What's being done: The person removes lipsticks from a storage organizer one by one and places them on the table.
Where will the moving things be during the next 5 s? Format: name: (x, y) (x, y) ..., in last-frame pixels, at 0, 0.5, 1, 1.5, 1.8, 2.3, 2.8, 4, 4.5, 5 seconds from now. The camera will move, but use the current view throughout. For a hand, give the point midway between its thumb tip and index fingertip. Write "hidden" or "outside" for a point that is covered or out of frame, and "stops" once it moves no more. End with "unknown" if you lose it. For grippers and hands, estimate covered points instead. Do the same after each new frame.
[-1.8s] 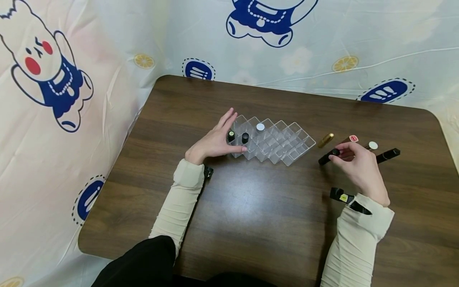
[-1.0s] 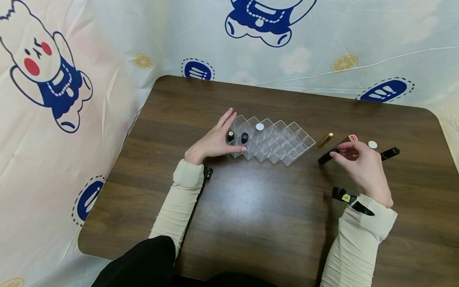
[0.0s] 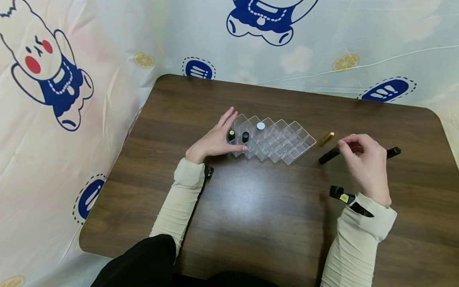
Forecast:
right hand: (335, 142) (312, 141) (298, 142) (285, 140) (276, 140) (263, 136) (257, 131) (253, 128) stops

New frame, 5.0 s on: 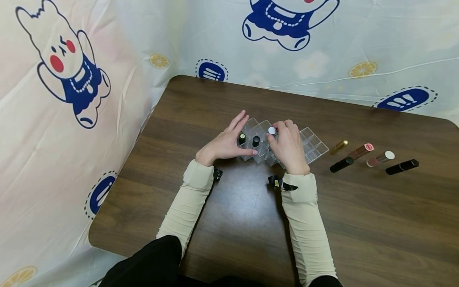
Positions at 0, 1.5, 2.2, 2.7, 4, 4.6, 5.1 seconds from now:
right hand: (265, 131) (264, 128) (265, 128) (266, 126) stops

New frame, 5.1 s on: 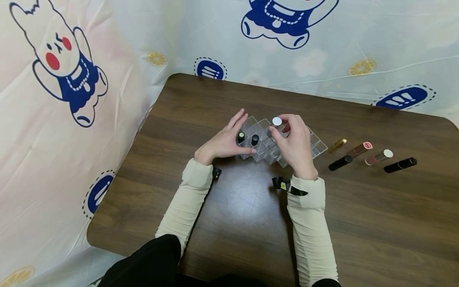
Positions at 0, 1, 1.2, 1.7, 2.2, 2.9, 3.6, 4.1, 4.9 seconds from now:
silver lipstick with white top: (275, 127) (279, 130) (281, 131) (291, 132) (300, 134) (314, 138) (333, 143) (351, 146) (371, 151)
right hand: (268, 123) (273, 127) (275, 128) (285, 130) (296, 132) (313, 134) (333, 139) (350, 143) (373, 148)

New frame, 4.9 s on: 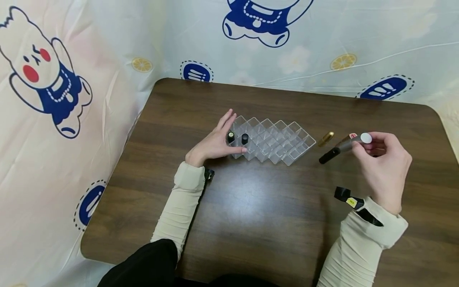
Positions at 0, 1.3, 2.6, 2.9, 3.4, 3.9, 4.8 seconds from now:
silver lipstick with white top: (354, 143) (362, 150) (353, 158) (351, 159) (348, 161) stops
right hand: (355, 140) (364, 147) (352, 156) (349, 157) stops

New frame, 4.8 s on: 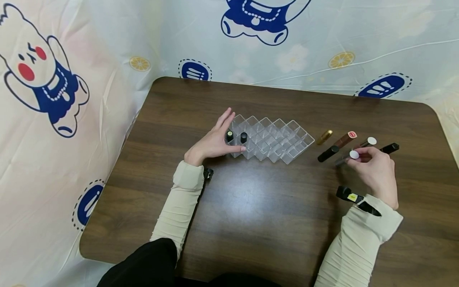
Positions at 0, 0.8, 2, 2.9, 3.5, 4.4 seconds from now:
right hand: (345, 157) (358, 149) (336, 136) (296, 138) (267, 139) (238, 136)

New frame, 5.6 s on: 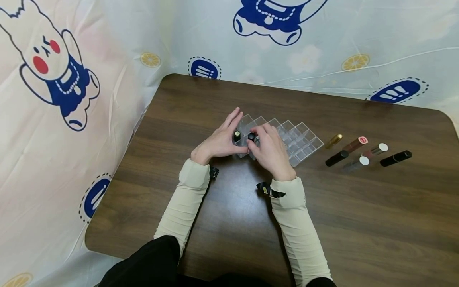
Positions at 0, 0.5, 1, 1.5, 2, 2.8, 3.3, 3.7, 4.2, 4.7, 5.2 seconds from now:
short black lipstick: (251, 137) (252, 137) (252, 137) (252, 137) (252, 137) (253, 136) (253, 135) (255, 135) (256, 133) stops
right hand: (243, 136) (244, 136) (243, 136) (244, 136) (244, 136) (245, 134) (245, 133) (247, 131) (249, 130) stops

